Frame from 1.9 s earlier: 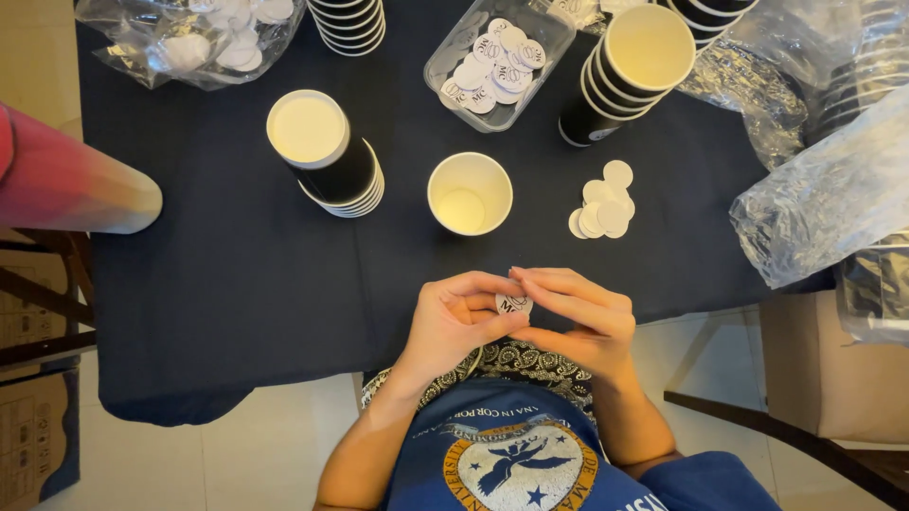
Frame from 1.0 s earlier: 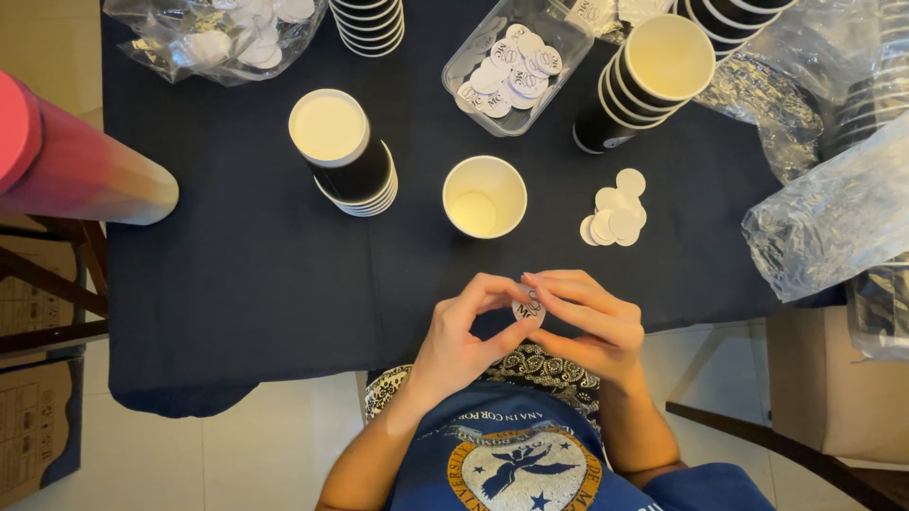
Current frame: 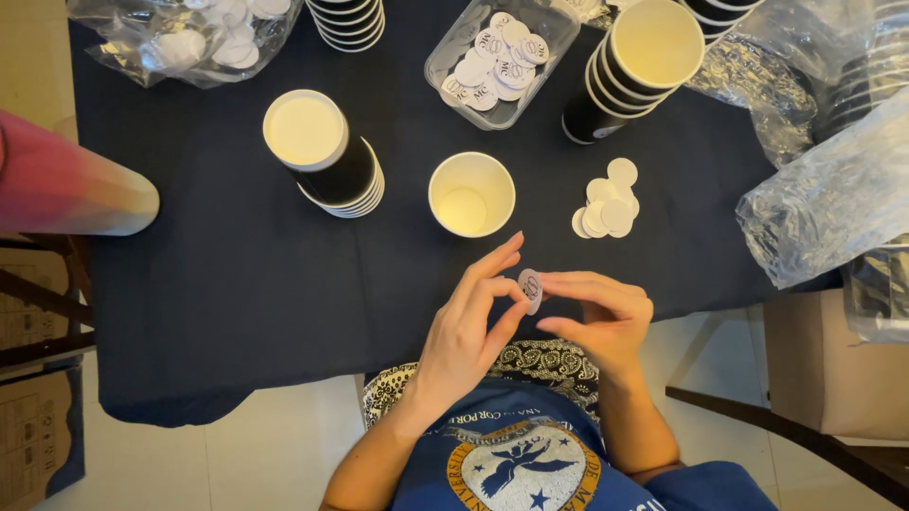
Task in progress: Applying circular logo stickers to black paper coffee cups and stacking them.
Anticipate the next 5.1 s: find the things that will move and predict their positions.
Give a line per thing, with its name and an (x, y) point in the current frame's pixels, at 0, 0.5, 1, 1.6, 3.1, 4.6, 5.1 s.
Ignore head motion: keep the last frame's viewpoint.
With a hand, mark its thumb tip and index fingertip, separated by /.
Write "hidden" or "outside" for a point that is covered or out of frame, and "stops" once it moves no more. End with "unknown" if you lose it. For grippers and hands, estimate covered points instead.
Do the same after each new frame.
black paper cup: (472, 194) (472, 194) (472, 194) (472, 194) (475, 223) (485, 253) (484, 252)
round white logo sticker: (530, 291) (537, 288) (505, 279) (498, 339) (531, 313) (496, 269) (493, 268)
round white sticker backing: hidden (546, 283) (594, 216) stops
left hand: (527, 305)/(523, 302) (515, 299)/(512, 299) (481, 279)/(492, 278) (511, 341)/(524, 355) (492, 234)/(481, 187) (487, 230)/(475, 210) (488, 227)/(476, 205)
right hand: (531, 318)/(543, 291) (556, 268)/(556, 273) (607, 215)/(613, 208) (524, 314)/(515, 309) (551, 307)/(549, 307) (514, 266)/(514, 259) (510, 265)/(508, 255)

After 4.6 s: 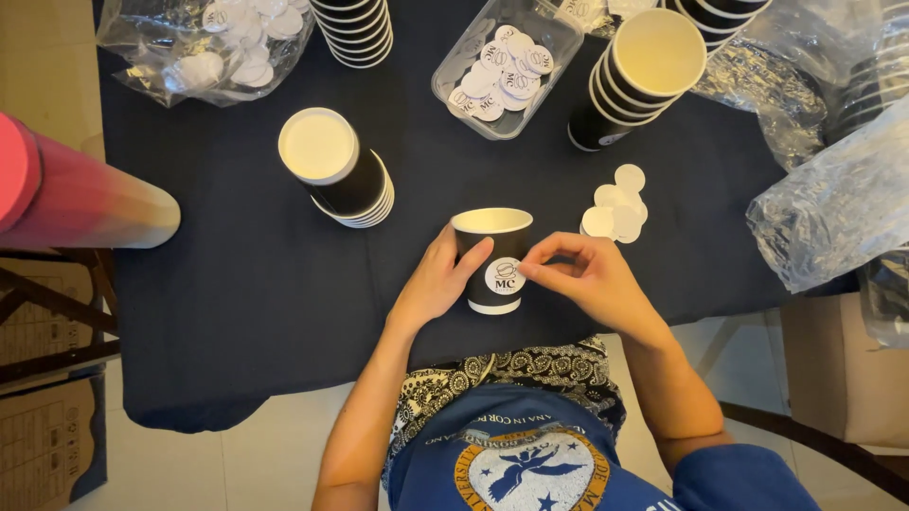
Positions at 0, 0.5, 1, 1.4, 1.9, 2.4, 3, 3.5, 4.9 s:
black paper cup: (493, 260) (492, 259) (493, 258) (493, 258) (494, 254) (492, 258) (736, 20) (666, 37) (666, 37)
black paper cup: (328, 159) (328, 159) (328, 159) (328, 159) (328, 159) (328, 159) (328, 159) (419, 161) (473, 263)
short stack of black paper cups: (349, 192) (349, 192) (349, 192) (349, 192) (349, 192) (349, 192) (349, 192) (407, 192) (347, 203)
round white logo sticker: (504, 275) (501, 274) (501, 272) (501, 271) (503, 274) (499, 275) (691, 52) hidden hidden
left hand: (495, 238)/(483, 217) (496, 234)/(484, 212) (494, 237)/(483, 214) (498, 237)/(485, 217) (499, 247)/(481, 221) (494, 247)/(482, 219) (394, 202)/(330, 209) (431, 205)/(368, 157) (455, 287)/(411, 225)
right hand: (523, 273)/(522, 266) (519, 272)/(516, 262) (518, 269)/(516, 261) (510, 273)/(519, 258) (500, 266)/(539, 214) (502, 283)/(515, 197) (663, 30)/outside (532, 175)/(606, 93) (491, 304)/(482, 302)

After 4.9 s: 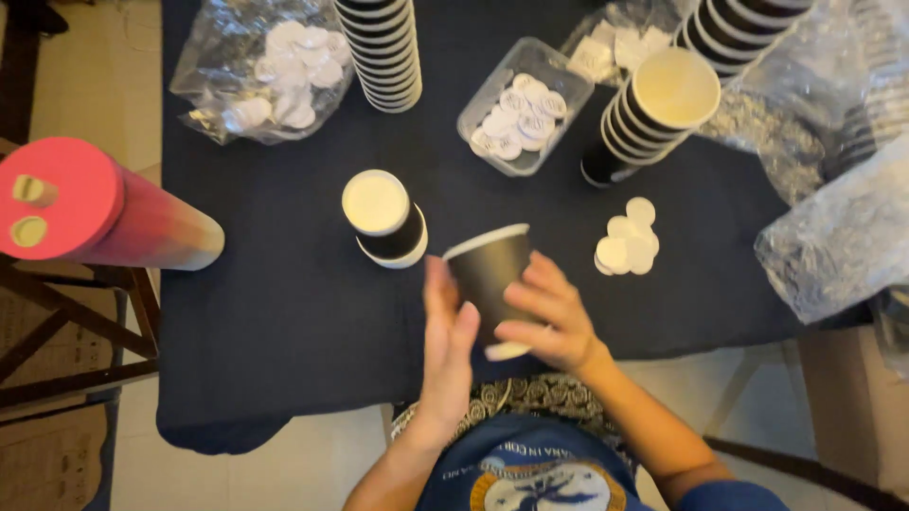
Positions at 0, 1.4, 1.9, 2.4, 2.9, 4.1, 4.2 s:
black paper cup: (494, 288) (498, 242) (507, 247) stops
round white logo sticker: hidden hidden hidden hidden (530, 269) (541, 332) (542, 334)
left hand: (478, 309)/(437, 253) (510, 282)/(477, 214) (511, 285)/(482, 219) (520, 289)/(480, 214) (523, 288)/(511, 271) (549, 348)/(537, 330) (550, 347)/(539, 331)
right hand: (510, 328)/(502, 325) (503, 141)/(499, 142) (493, 150)/(490, 135) (502, 128)/(501, 122) (543, 270)/(554, 257) (529, 350)/(538, 313) (529, 352)/(538, 317)

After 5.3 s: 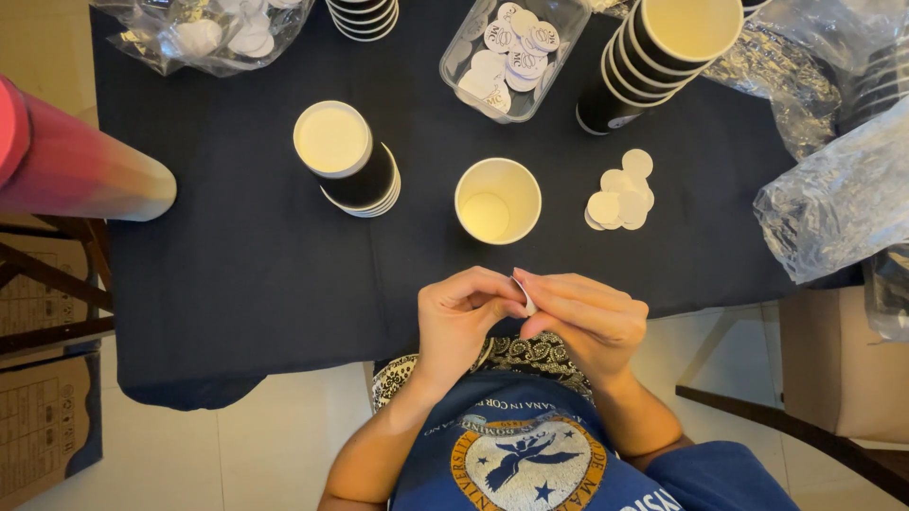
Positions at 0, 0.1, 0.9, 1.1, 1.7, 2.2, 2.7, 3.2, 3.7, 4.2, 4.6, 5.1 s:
black paper cup: (498, 202) (498, 202) (498, 202) (498, 202) (498, 202) (498, 202) (498, 202) (498, 202) (498, 202) (498, 202) (512, 232) (487, 220)
round white logo sticker: (525, 298) (527, 299) (531, 285) (527, 276) (505, 263) (515, 269) (513, 280) (533, 269) (524, 271) (519, 292) (506, 343) (519, 303)
round white sticker backing: hidden hidden (536, 285) (560, 255) (602, 207) stops
left hand: (530, 301)/(523, 293) (529, 300)/(524, 293) (524, 290)/(521, 284) (508, 286)/(505, 282) (488, 273)/(482, 272) (506, 282)/(484, 294) (502, 286)/(481, 305) (519, 279)/(504, 265) (499, 281)/(493, 277) (507, 262)/(447, 169) (495, 228)/(517, 214) (514, 271)/(475, 196)
right hand: (517, 330)/(522, 293) (517, 330)/(522, 294) (539, 279)/(538, 278) (582, 246)/(580, 252) (592, 229)/(605, 224) (523, 282)/(528, 287) (519, 298)/(526, 298) (543, 281)/(554, 279) (541, 266)/(552, 253) (535, 292)/(541, 286) (532, 336)/(524, 335) (533, 302)/(537, 298)

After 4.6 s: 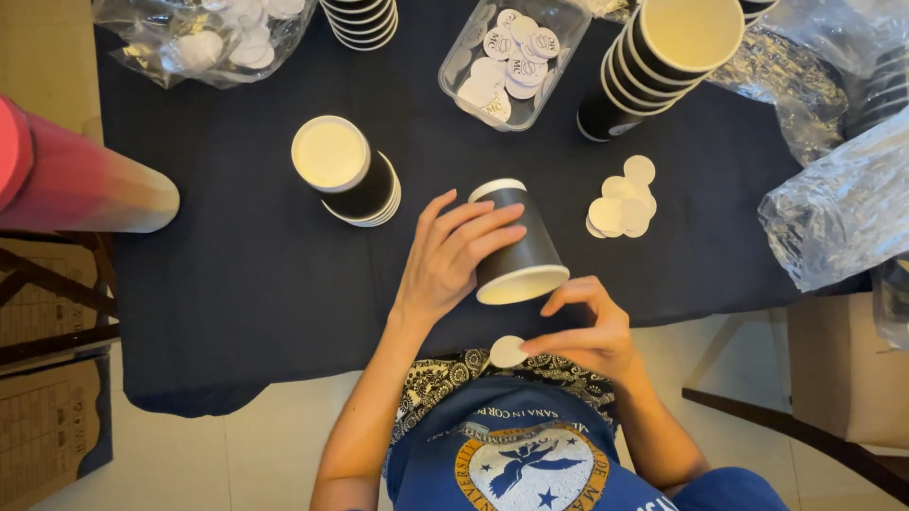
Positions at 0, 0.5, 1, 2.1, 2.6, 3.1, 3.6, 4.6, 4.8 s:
black paper cup: (513, 243) (488, 229) (495, 230) (502, 229) (504, 245) (517, 243) outside (698, 12) (698, 12)
black paper cup: (339, 166) (339, 166) (339, 166) (339, 166) (339, 166) (339, 166) (339, 166) (473, 203) (489, 203)
short stack of black paper cups: (357, 192) (357, 192) (357, 192) (357, 192) (357, 192) (357, 192) (357, 192) (442, 214) (446, 216)
round white logo sticker: (508, 352) (522, 312) (506, 260) (517, 253) (507, 261) (525, 267) hidden hidden hidden
left hand: (496, 237)/(519, 223) (516, 279)/(476, 203) (503, 221)/(490, 198) (512, 238)/(484, 192) (504, 237)/(485, 199) (499, 245)/(483, 190) (411, 183)/(277, 183) (474, 236)/(425, 159) (473, 250)/(428, 158)
right hand: (535, 345)/(527, 344) (535, 311)/(540, 307) (526, 262)/(528, 258) (513, 252)/(536, 244) (509, 260)/(528, 197) (507, 263)/(534, 197) (699, 1)/outside (439, 223)/(474, 161) (455, 218)/(492, 159)

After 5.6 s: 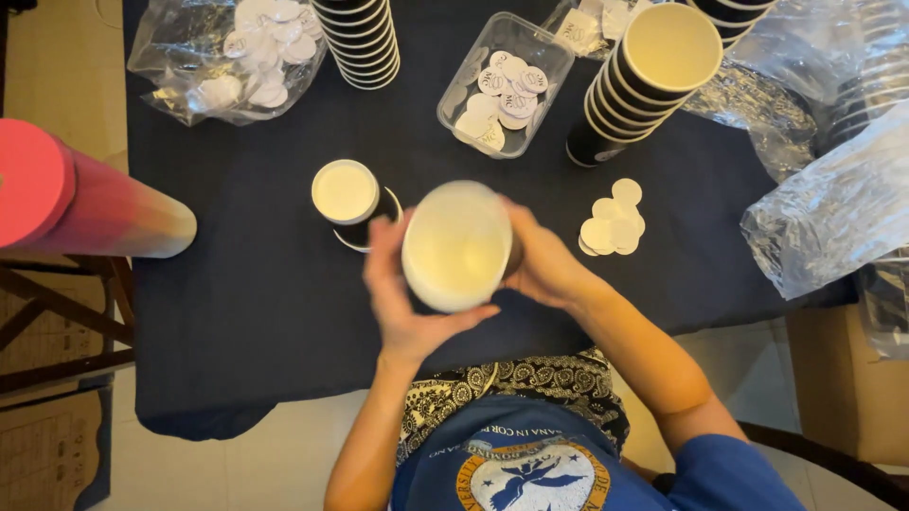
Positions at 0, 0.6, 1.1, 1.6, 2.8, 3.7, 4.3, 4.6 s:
black paper cup: (462, 247) (462, 236) (467, 243) (462, 229) (474, 228) stops
round white logo sticker: hidden hidden (480, 113) (519, 228) (524, 295) (513, 320) stops
left hand: (488, 321)/(391, 227) (447, 230)/(447, 201) (487, 260)/(442, 204) (500, 259)/(436, 196) (512, 315)/(507, 302) (511, 325)/(509, 311) stops
right hand: (499, 193)/(469, 220) (476, 140)/(476, 109) (474, 115)/(483, 116) (523, 234)/(534, 210) (526, 300)/(534, 280) (505, 341)/(507, 309) (506, 338)/(505, 306) (507, 338)/(509, 301)

